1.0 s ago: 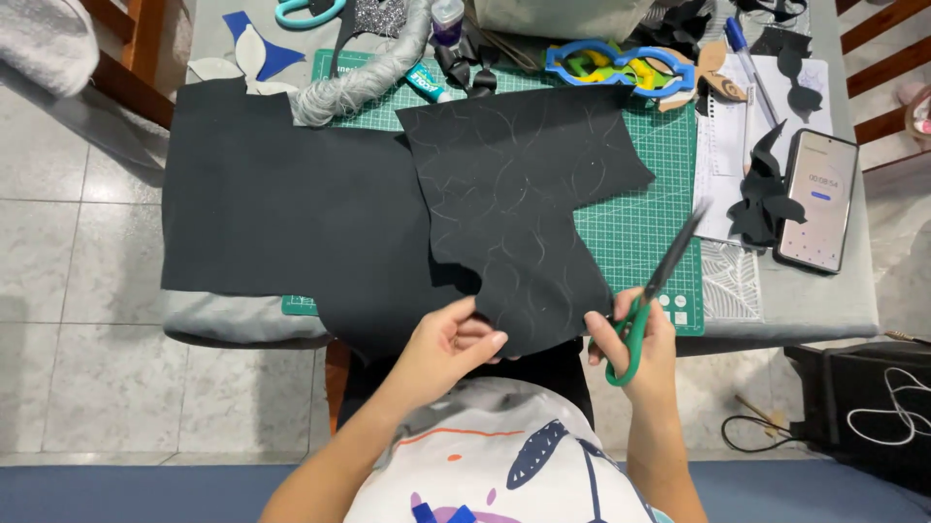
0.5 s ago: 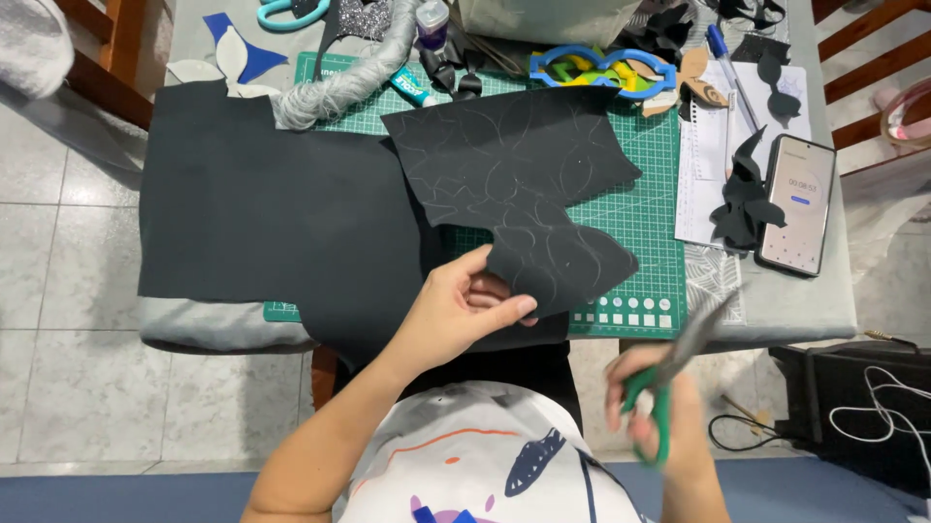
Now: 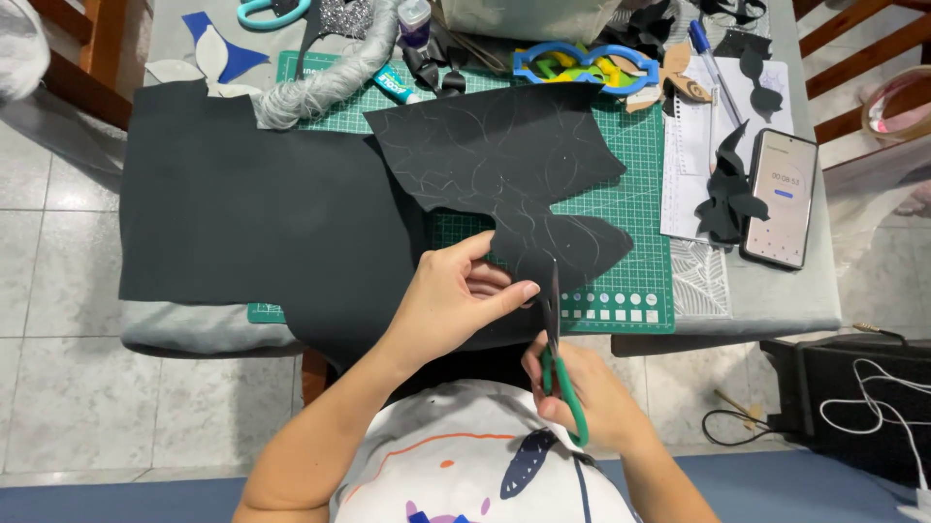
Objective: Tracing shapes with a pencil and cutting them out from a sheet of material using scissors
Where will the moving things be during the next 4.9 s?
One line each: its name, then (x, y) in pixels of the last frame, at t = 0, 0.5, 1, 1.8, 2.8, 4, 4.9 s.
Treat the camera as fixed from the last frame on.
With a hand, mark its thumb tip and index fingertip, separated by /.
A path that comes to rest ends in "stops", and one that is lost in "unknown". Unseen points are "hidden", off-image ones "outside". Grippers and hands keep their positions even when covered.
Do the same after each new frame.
green-handled scissors: (554, 350) (548, 337) (550, 331) (553, 333) (566, 319) (566, 327) (567, 332)
black sheet with traced shapes: (509, 177) (507, 173) (509, 175) (510, 177) (530, 189) stops
left hand: (534, 290)/(523, 268) (531, 286)/(529, 245) (535, 287)/(518, 255) (538, 288)/(522, 260) (554, 279)/(481, 278) (553, 289)/(479, 283) (543, 295)/(486, 281)
right hand: (544, 405)/(540, 385) (537, 389)/(535, 373) (536, 384)/(535, 370) (535, 374)/(545, 376) (550, 375)/(526, 358) (554, 375)/(542, 369) (565, 381)/(553, 379)

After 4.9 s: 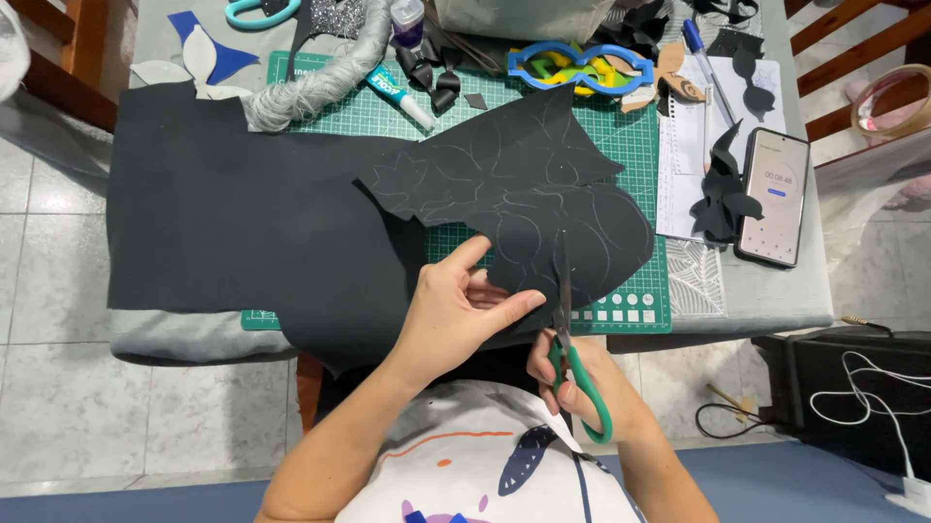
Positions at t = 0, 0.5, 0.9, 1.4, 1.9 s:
left hand: (540, 299)/(483, 286) (530, 294)/(505, 254) (531, 298)/(474, 281) (514, 302)/(491, 248) (511, 308)/(510, 243)
right hand: (563, 386)/(550, 382) (563, 390)/(559, 386) (567, 385)/(569, 381) (567, 388)/(574, 373) (572, 391)/(592, 378)

